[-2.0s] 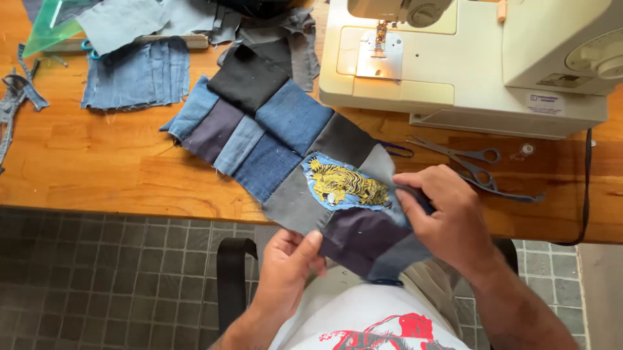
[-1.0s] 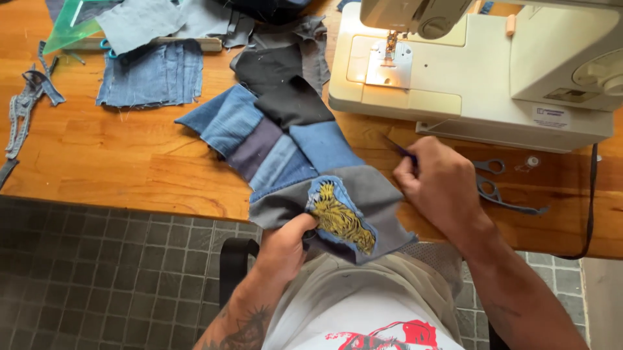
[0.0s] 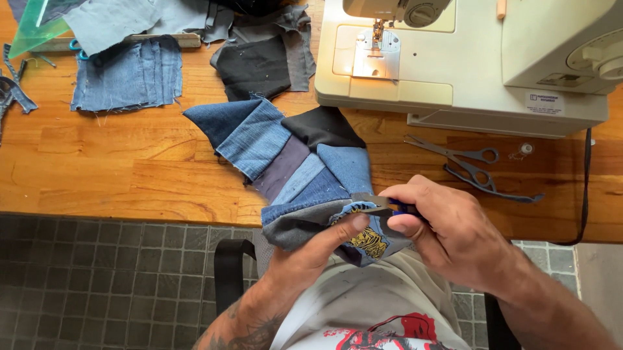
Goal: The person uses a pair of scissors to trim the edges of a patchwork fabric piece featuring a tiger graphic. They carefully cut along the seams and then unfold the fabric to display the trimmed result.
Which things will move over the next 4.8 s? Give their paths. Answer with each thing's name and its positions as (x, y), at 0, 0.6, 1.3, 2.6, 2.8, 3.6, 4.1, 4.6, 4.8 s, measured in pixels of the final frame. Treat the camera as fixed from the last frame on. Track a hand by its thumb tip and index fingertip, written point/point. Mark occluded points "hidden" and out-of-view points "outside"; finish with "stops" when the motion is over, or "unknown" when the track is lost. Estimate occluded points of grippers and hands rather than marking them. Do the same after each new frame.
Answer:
denim patchwork fabric with tiger graphic: (307, 185) (309, 185) (312, 185) (311, 188) (313, 189) (312, 184) (313, 182) (321, 177) (325, 177)
blue-handled thread snips: (391, 204) (394, 203) (395, 202) (401, 201) (398, 201) (404, 205) (409, 200) (413, 191) (412, 190)
left hand: (365, 215)/(367, 203) (368, 214)/(369, 207) (376, 214)/(375, 209) (351, 228)/(369, 213) (333, 235)/(362, 224) (321, 233)/(345, 223) (319, 228)/(353, 214) (328, 227)/(357, 219) (331, 226)/(370, 218)
right hand: (398, 224)/(382, 200) (396, 219)/(382, 201) (401, 219)/(383, 198) (407, 216)/(395, 195) (403, 215)/(390, 196) (414, 219)/(396, 202) (418, 213)/(404, 198) (417, 204)/(403, 188) (417, 202)/(403, 186)

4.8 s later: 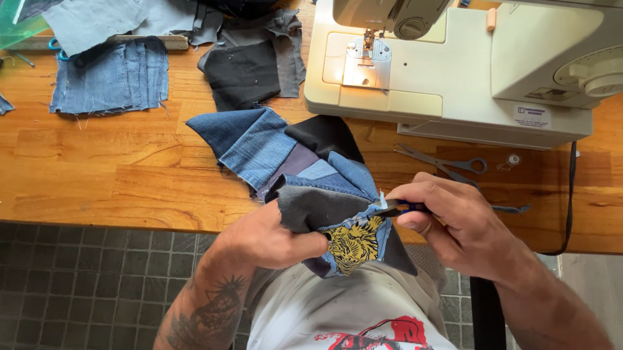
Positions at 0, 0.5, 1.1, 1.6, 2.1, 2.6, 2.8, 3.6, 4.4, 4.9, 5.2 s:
denim patchwork fabric with tiger graphic: (313, 190) (322, 191) (328, 196) (330, 196) (333, 196) (332, 195) (335, 195) (338, 196) (339, 192) (344, 179) (343, 176)
blue-handled thread snips: (401, 207) (404, 207) (409, 214) (411, 213) (412, 214) (415, 209) (414, 211) (414, 211) (442, 176) (428, 134) (433, 148)
small light blue denim trimming: (382, 201) (393, 206) (396, 211) (400, 212) (401, 212) (404, 206) (406, 210) (404, 208) (413, 155) (401, 146) (394, 141)
left hand: (319, 240)/(359, 231) (318, 238)/(363, 227) (326, 238)/(339, 237) (329, 237)/(346, 235) (334, 237)/(338, 230) (331, 232)/(338, 225) (337, 235)/(339, 227) (336, 232)/(339, 221) (333, 230)/(326, 222) (358, 212)/(342, 205) (330, 187)/(306, 211)
right hand: (406, 219)/(392, 201) (412, 220)/(396, 203) (416, 224)/(397, 209) (418, 225)/(399, 209) (416, 224)/(400, 211) (422, 218)/(406, 203) (420, 223)/(404, 207) (420, 223)/(404, 206) (446, 193)/(421, 172) (393, 140)/(409, 145) (406, 153)/(430, 164)

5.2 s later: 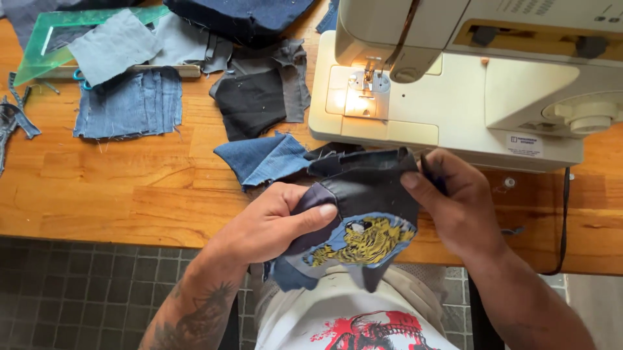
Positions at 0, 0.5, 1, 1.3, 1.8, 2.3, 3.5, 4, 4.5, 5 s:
denim patchwork fabric with tiger graphic: (346, 199) (332, 192) (335, 185) (336, 184) (336, 184) (328, 183) (325, 189) (328, 190) (331, 189) (329, 196)
blue-handled thread snips: (431, 173) (419, 229) (406, 226) (402, 219) (402, 213) (394, 210) (387, 214) (396, 213) (395, 210) (400, 208)
left hand: (334, 212)/(311, 234) (321, 195)/(310, 212) (357, 225)/(350, 180) (356, 226)/(344, 182) (359, 222)/(343, 180) (354, 225)/(337, 182) (352, 236)/(326, 172) (358, 233)/(330, 168) (360, 235)/(337, 164) (341, 232)/(318, 192)
right hand: (406, 177)/(428, 189) (428, 243)/(409, 221) (409, 240)/(398, 215) (406, 232)/(392, 208) (406, 223)/(395, 206) (397, 222)/(386, 201) (393, 225)/(383, 204) (398, 226)/(387, 200) (397, 223)/(389, 195) (404, 221)/(393, 195)

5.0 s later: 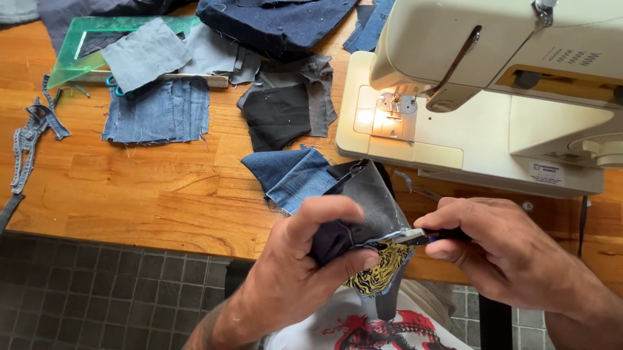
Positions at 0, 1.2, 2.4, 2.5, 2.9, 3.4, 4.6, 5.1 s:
denim patchwork fabric with tiger graphic: (365, 224) (354, 230) (355, 235) (354, 236) (356, 237) (355, 236) (360, 230) (360, 231)
blue-handled thread snips: (428, 235) (412, 222) (411, 222) (412, 222) (419, 216) (422, 211) (414, 208) (422, 202)
left hand: (375, 258)/(356, 219) (350, 211)/(369, 215) (364, 210)/(383, 218) (364, 209)/(383, 219) (364, 207)/(383, 215) (365, 205)/(385, 215) (374, 193)/(392, 203) (374, 192)/(392, 202)
right hand: (433, 248)/(423, 222) (414, 235)/(400, 211) (419, 232)/(409, 215) (419, 232)/(413, 217) (428, 228)/(416, 210) (433, 224)/(420, 204) (418, 221)/(414, 203) (432, 215)/(423, 200)

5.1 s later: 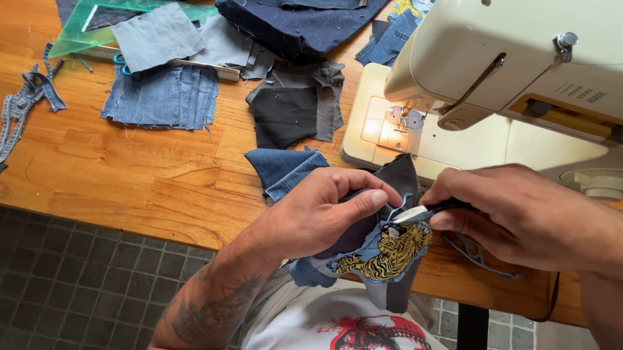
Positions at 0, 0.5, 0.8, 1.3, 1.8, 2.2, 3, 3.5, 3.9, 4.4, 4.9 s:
denim patchwork fabric with tiger graphic: (368, 233) (369, 236) (371, 236) (373, 237) (370, 236) (359, 232) (347, 205) (348, 209) (344, 161) (339, 172) (334, 181)
blue-handled thread snips: (428, 211) (423, 212) (424, 213) (426, 217) (436, 204) (430, 198) (446, 215) (425, 197) (438, 177) (417, 202) (388, 258)
left hand: (387, 196)/(402, 208) (396, 199)/(413, 205) (399, 201)/(418, 211) (403, 203)/(421, 211) (397, 197)/(411, 195) (390, 192)/(383, 191) (325, 191)/(336, 202) (345, 184)/(361, 190) (244, 205)/(340, 162) (345, 206)/(339, 183) (347, 222)/(349, 194)
right hand: (437, 224)/(429, 209) (430, 228)/(430, 214) (432, 229)/(439, 215) (432, 232)/(447, 219) (442, 223)/(434, 209) (405, 208)/(402, 210) (426, 214)/(428, 231) (398, 237)/(400, 223) (403, 179)/(397, 180) (428, 218)/(401, 215) (394, 271)/(376, 268)

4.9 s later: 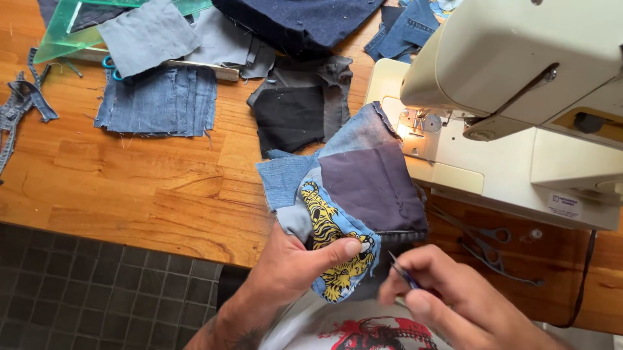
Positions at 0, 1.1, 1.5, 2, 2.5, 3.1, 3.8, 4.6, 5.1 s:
denim patchwork fabric with tiger graphic: (346, 194) (350, 195) (350, 196) (350, 198) (350, 199) (354, 197) stops
blue-handled thread snips: (407, 277) (403, 293) (401, 288) (399, 282) (394, 277) (412, 264) (402, 256) (405, 249) (405, 251)
left hand: (362, 242)/(362, 207) (366, 253)/(362, 236) (367, 255)/(359, 246) (368, 261)/(357, 258) (367, 262)/(355, 258) (367, 248)/(367, 238) (377, 254)/(382, 233) (370, 238)/(369, 228) (372, 241)/(375, 234)
right hand: (415, 295)/(393, 285) (400, 293)/(391, 308) (399, 288)/(387, 303) (395, 281)/(388, 300) (392, 279)/(392, 301) (413, 281)/(420, 282) (403, 271)/(421, 276) (406, 262)/(422, 264) (405, 262)/(425, 267)

